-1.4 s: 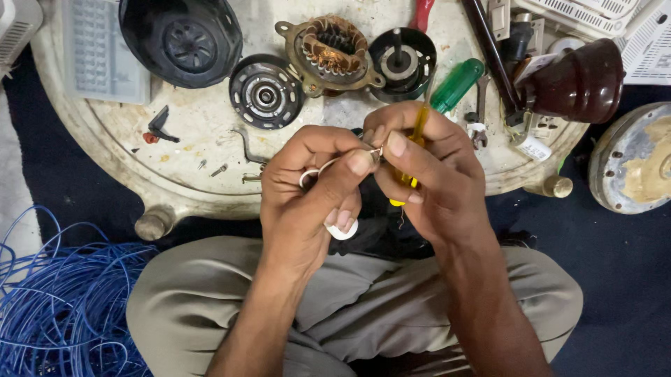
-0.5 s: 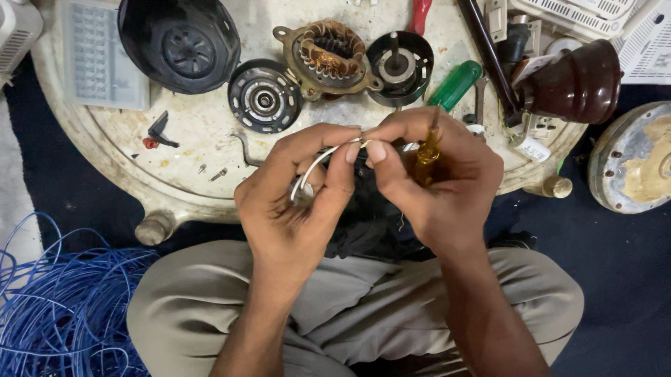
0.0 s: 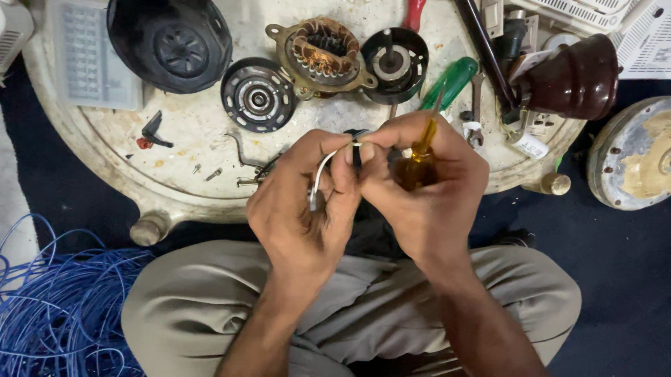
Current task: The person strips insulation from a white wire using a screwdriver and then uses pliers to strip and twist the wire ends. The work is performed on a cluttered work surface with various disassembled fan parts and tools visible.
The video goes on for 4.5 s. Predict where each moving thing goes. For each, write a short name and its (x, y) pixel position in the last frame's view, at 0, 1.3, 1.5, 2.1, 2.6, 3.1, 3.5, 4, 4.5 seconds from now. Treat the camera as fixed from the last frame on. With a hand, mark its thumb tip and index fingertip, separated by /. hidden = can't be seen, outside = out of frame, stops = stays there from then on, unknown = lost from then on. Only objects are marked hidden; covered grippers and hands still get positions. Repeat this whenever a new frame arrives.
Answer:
white cylindrical capacitor with white wires: (315, 199) (311, 183) (311, 184) (329, 164) (348, 175) (368, 147) (359, 164) (361, 178) (363, 192)
yellow tester screwdriver: (424, 149) (410, 136) (412, 134) (386, 145) (389, 144) (423, 136) (413, 161) (398, 164) (398, 151)
left hand: (338, 153)/(325, 144) (351, 150)/(346, 139) (350, 146)/(351, 143) (332, 128)/(337, 114) (344, 132)/(335, 113) (350, 136)/(333, 91) (352, 139)/(348, 113) (339, 138)/(322, 125) (335, 131)/(312, 120)
right hand: (367, 153)/(378, 142) (383, 131)/(370, 131) (383, 130)/(373, 127) (347, 137)/(336, 115) (362, 131)/(346, 121) (370, 118)/(373, 109) (369, 139)/(373, 115) (356, 138)/(362, 133) (353, 142)/(349, 134)

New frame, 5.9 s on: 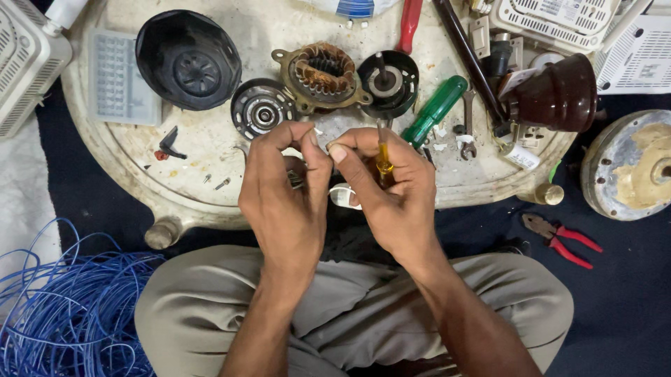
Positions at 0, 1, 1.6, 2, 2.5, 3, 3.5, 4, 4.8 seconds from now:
white cylindrical capacitor with white wires: (345, 196) (360, 208) (359, 194) (353, 188) (349, 184) (356, 181) (344, 162) (353, 174) (344, 207)
yellow tester screwdriver: (384, 160) (414, 166) (417, 161) (412, 166) (402, 170) (403, 169) (422, 163) (449, 159) (436, 149)
left hand: (317, 141)/(301, 128) (238, 131)/(241, 136) (303, 145)/(292, 140) (269, 154)/(265, 141) (242, 158)/(242, 146) (355, 174)/(344, 148) (337, 153)/(313, 113) (346, 155)/(323, 116) (359, 161)/(348, 134)
right hand: (340, 155)/(339, 149) (366, 148)/(364, 147) (376, 137)/(372, 133) (367, 132)/(363, 129) (367, 130)/(356, 126) (372, 126)/(367, 121) (382, 132)/(369, 114) (394, 130)/(387, 122) (382, 134)/(377, 133)

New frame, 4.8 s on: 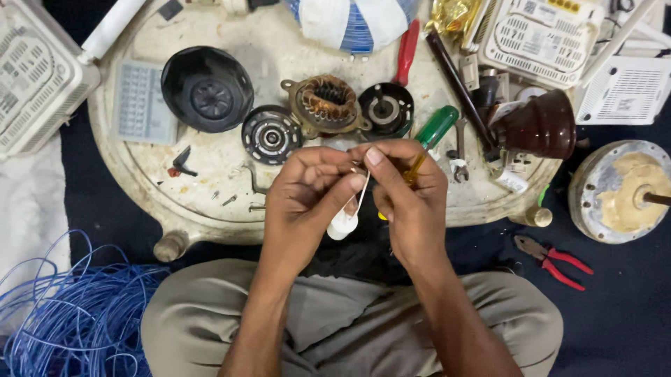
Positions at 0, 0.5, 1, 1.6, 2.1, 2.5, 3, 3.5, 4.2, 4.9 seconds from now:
white cylindrical capacitor with white wires: (342, 223) (335, 201) (335, 199) (340, 194) (301, 185) (297, 175) (341, 201) (364, 232) (429, 263) (418, 259)
yellow tester screwdriver: (414, 168) (403, 171) (398, 178) (417, 171) (390, 172) (379, 152) (373, 170) stops
left hand: (356, 181)/(346, 156) (341, 172)/(340, 143) (323, 171)/(320, 148) (365, 199)/(352, 157) (330, 165)/(331, 150) (290, 151)/(287, 144) (345, 164)/(344, 156) (371, 194)/(374, 185) (438, 234)/(444, 224) (429, 236)/(430, 217)
right hand: (377, 157)/(373, 156) (366, 163)/(357, 136) (341, 188)/(347, 173) (361, 171)/(369, 160) (391, 153)/(391, 129) (372, 166)/(374, 140) (369, 164)/(373, 137) (391, 195)/(394, 148) (507, 248)/(525, 231) (539, 239)/(554, 221)

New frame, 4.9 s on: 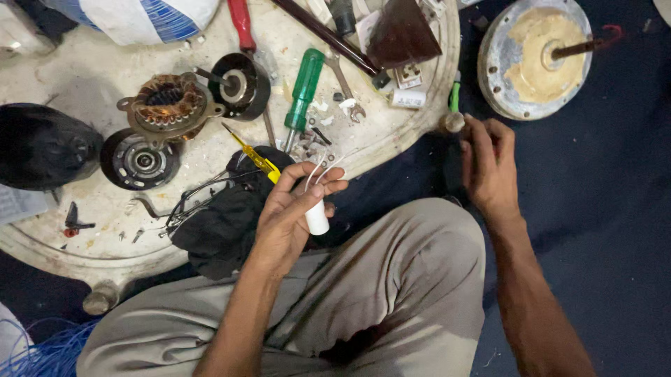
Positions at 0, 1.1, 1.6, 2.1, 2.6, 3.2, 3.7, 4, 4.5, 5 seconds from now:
white cylindrical capacitor with white wires: (316, 216) (213, 210) (183, 200) (192, 203) (144, 186) (167, 200) (145, 198) (153, 198) (155, 196) (156, 193)
red-handled pliers: hidden (192, 167) (163, 126) (171, 119) (195, 117) (211, 160) (211, 162) (214, 164) (175, 158) (179, 155)
left hand: (316, 190)/(318, 170) (252, 186)/(227, 169) (211, 170)/(189, 157) (214, 172)/(189, 165) (144, 160)/(158, 144) (139, 167)/(152, 156) (157, 164)/(164, 159) (172, 165)/(178, 173) stops
right hand: (463, 145)/(468, 121) (249, 68)/(217, 52) (216, 171)/(221, 126) (220, 160)/(222, 148) (249, 158)/(234, 127) (283, 196)/(253, 176) (280, 203)/(246, 169) (276, 201)/(246, 176) (229, 179)/(235, 152) (233, 178)/(238, 151)

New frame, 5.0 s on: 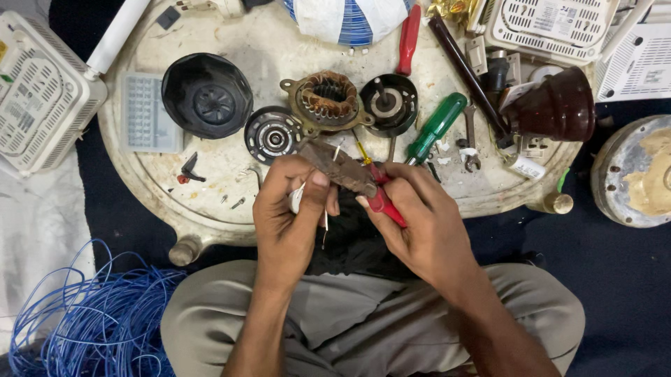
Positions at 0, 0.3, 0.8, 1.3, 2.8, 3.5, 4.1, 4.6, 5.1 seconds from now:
white cylindrical capacitor with white wires: (299, 199) (298, 201) (303, 202) (302, 204) (302, 208) (303, 214) (305, 220) stops
red-handled pliers: (365, 182) (362, 184) (369, 191) (368, 192) (368, 194) (365, 203) (366, 214) (376, 189) (371, 192)
left hand: (322, 177)/(322, 183) (322, 178)/(322, 184) (328, 182)/(332, 182) (329, 181)/(329, 187) (334, 193)/(328, 187) (332, 193)/(328, 193) (335, 199)/(334, 196) (328, 189)/(332, 188) (333, 187)/(339, 189)
right hand: (363, 205)/(381, 184) (362, 203)/(375, 183) (362, 214)/(382, 213) (363, 207)/(375, 186) (361, 212)/(373, 195) (357, 226)/(358, 229) (364, 235)/(353, 244) (365, 213)/(354, 199) (363, 201)/(383, 195)

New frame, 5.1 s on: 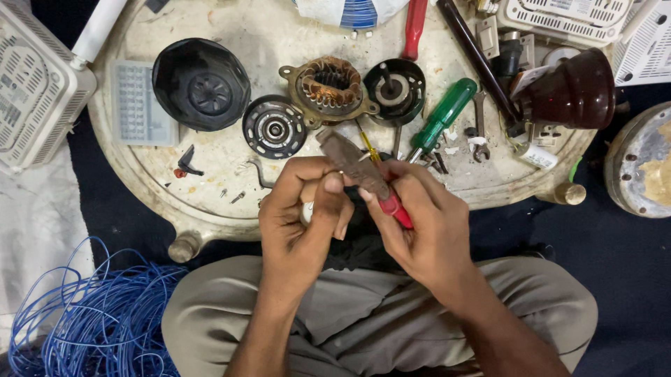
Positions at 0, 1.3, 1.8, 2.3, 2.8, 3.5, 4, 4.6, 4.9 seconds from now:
white cylindrical capacitor with white wires: (308, 213) (301, 213) (303, 212) (303, 212) (298, 207) (304, 202) (317, 198) (332, 194) (334, 192)
red-handled pliers: (375, 184) (370, 186) (366, 183) (365, 176) (355, 193) (366, 171) (373, 173) (383, 161) (386, 160)
left hand: (335, 181)/(341, 183) (322, 176)/(318, 173) (328, 176)/(316, 174) (328, 175)/(319, 170) (328, 174)/(316, 165) (326, 169)/(324, 167) (335, 167)/(338, 176) (360, 162)/(358, 181) (361, 163)/(359, 182)
right hand: (367, 193)/(388, 188) (357, 204)/(371, 197) (360, 197)/(371, 181) (367, 187)/(376, 169) (347, 214)/(346, 218) (370, 184)/(399, 175) (374, 187)/(387, 175) (393, 180)/(407, 151) (396, 174)/(410, 143)

